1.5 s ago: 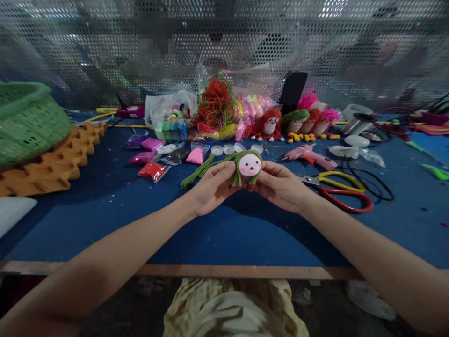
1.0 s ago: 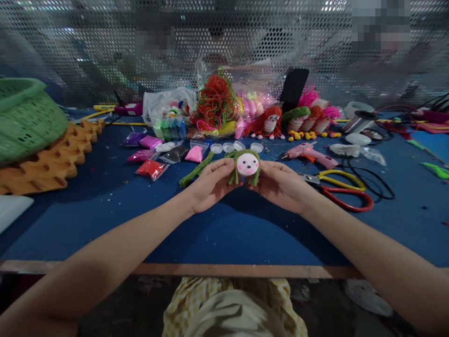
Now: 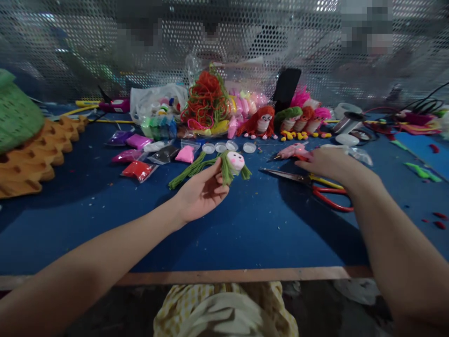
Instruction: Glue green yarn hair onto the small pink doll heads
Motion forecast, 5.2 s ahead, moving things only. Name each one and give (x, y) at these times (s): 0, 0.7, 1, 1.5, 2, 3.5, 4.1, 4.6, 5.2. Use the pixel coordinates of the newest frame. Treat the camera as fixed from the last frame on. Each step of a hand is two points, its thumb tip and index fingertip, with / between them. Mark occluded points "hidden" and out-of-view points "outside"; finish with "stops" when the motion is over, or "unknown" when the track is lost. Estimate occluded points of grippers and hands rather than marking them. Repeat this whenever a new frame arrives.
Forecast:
pink doll head with green yarn hair: (235, 163) (235, 158) (234, 155) (234, 154) (235, 154) (228, 152) (246, 191) (246, 188) (247, 181)
pink hot glue gun: (298, 152) (328, 116) (334, 141) (321, 159) (319, 161) (334, 155) (293, 152) stops
left hand: (220, 160)/(223, 163) (222, 165)/(221, 169) (227, 166)/(222, 171) (230, 167)/(221, 174) (230, 166)/(224, 170) (220, 161)/(216, 167) (238, 180)/(237, 188) (241, 176)/(241, 187) (236, 168)/(243, 176)
right hand: (299, 160)/(313, 165) (307, 133)/(343, 110) (286, 155)/(321, 129) (285, 161)/(300, 150) (286, 162)/(303, 155) (293, 147)/(314, 129) (268, 156)/(257, 162) (252, 180)/(249, 190) (252, 177)/(249, 182)

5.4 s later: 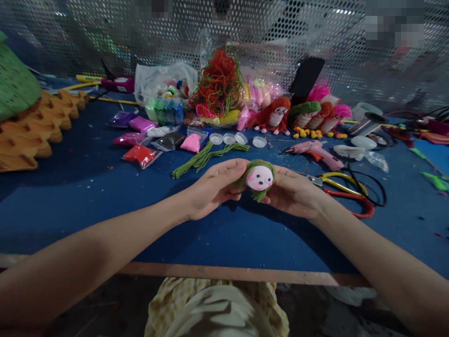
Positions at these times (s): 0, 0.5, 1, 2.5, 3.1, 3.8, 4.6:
pink doll head with green yarn hair: (260, 178) (259, 179) (264, 174) (272, 160) (267, 168) (267, 173) (269, 191)
left hand: (250, 162)/(253, 171) (255, 167)/(248, 173) (252, 167)/(243, 164) (244, 178)/(264, 159) (228, 142)/(227, 158) (257, 171)/(246, 171) (266, 187)/(252, 190)
right hand: (267, 174)/(259, 179) (267, 174)/(259, 179) (273, 173)/(262, 172) (277, 158)/(271, 156) (275, 163)/(266, 161) (275, 168)/(259, 164) (267, 181)/(257, 182)

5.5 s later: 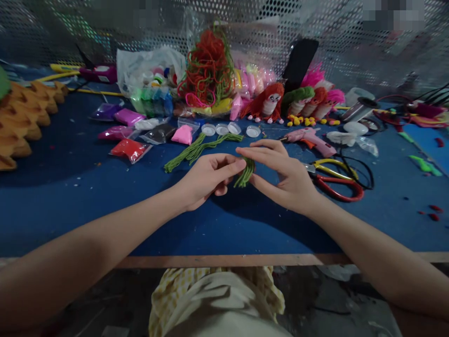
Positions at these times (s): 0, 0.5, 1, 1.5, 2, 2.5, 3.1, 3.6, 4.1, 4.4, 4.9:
pink doll head with green yarn hair: (246, 168) (245, 171) (242, 173) (252, 162) (242, 149) (249, 148) (247, 145) (246, 145) (234, 137) (230, 135) (239, 159)
pink hot glue gun: (309, 139) (309, 139) (309, 139) (307, 136) (326, 108) (351, 136) (324, 145) (323, 146) (320, 152) (301, 141) (307, 141)
left hand: (251, 161)/(236, 173) (247, 177)/(246, 171) (251, 159)/(243, 171) (242, 160)/(234, 167) (226, 152)/(227, 156) (236, 154)/(230, 161) (237, 153)/(231, 160) (238, 152)/(231, 159) (228, 143)/(220, 153) (221, 141)/(213, 151) (227, 153)/(220, 162)
right hand: (249, 175)/(236, 152) (251, 165)/(238, 153) (250, 164)/(237, 157) (303, 133)/(322, 143) (324, 124)/(333, 112) (292, 141)/(318, 137) (298, 139)/(312, 142) (302, 141)/(308, 141) (299, 141)/(318, 143) (289, 146)/(301, 126) unknown

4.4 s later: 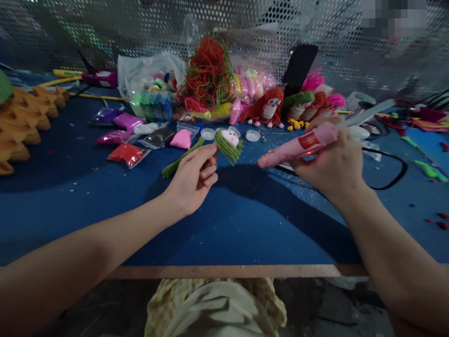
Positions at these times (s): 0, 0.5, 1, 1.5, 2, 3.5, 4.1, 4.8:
pink doll head with green yarn hair: (229, 140) (238, 165) (255, 197) (255, 199) (256, 184) (264, 155) (265, 150) (285, 134)
pink hot glue gun: (302, 146) (311, 146) (319, 146) stops
left hand: (220, 146)/(212, 156) (226, 158)/(219, 168) (249, 183)/(241, 192) (249, 183)/(239, 191) (249, 173)/(241, 181) (249, 179)/(260, 139) (246, 173)/(244, 132) (232, 181)/(236, 160)

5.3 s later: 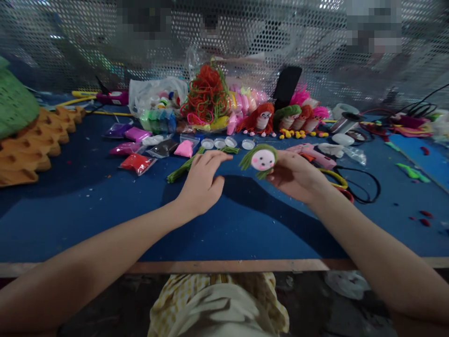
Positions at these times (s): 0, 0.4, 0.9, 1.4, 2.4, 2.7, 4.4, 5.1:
pink doll head with green yarn hair: (262, 159) (246, 172) (256, 160) (259, 156) (255, 162) (259, 156) (256, 159) (256, 160)
left hand: (218, 176)/(233, 161) (236, 182)/(249, 152) (243, 185)/(248, 149) (243, 188)/(246, 139) (235, 177)/(251, 152) (232, 172)/(244, 146) (239, 184)/(247, 141) (233, 175)/(236, 138)
right hand: (265, 155)/(265, 157) (252, 166)/(250, 171) (257, 157)/(258, 157) (261, 153)/(263, 153) (256, 158)/(255, 158) (260, 156)/(260, 157) stops

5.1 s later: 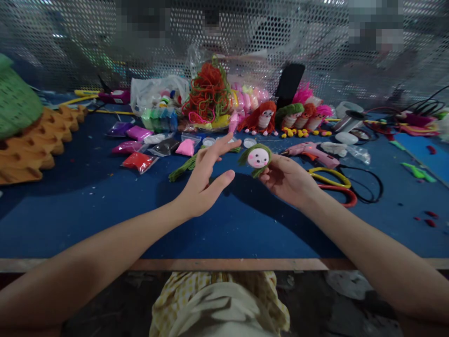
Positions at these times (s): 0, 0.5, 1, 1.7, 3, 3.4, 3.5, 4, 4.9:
pink doll head with green yarn hair: (258, 158) (258, 161) (260, 158) (243, 195) (247, 188) stops
bunch of green yarn strands: (205, 157) (205, 157) (207, 156) (208, 156) (253, 168) (250, 170) (248, 170) (248, 169) (245, 174)
left hand: (235, 174)/(237, 136) (236, 179)/(242, 139) (231, 174)/(238, 142) (203, 146)/(210, 146) (248, 177)/(248, 174) (245, 176)/(243, 178) (245, 174)/(243, 176) (250, 177)/(247, 175) (251, 179)/(242, 176)
right hand: (261, 153)/(264, 155) (258, 156)/(260, 156) (259, 156)/(261, 156) (245, 186)/(245, 191) (248, 170)/(247, 171) (248, 168)/(250, 167) (248, 171)/(247, 165) (248, 170)/(246, 177) (246, 174)/(246, 175)

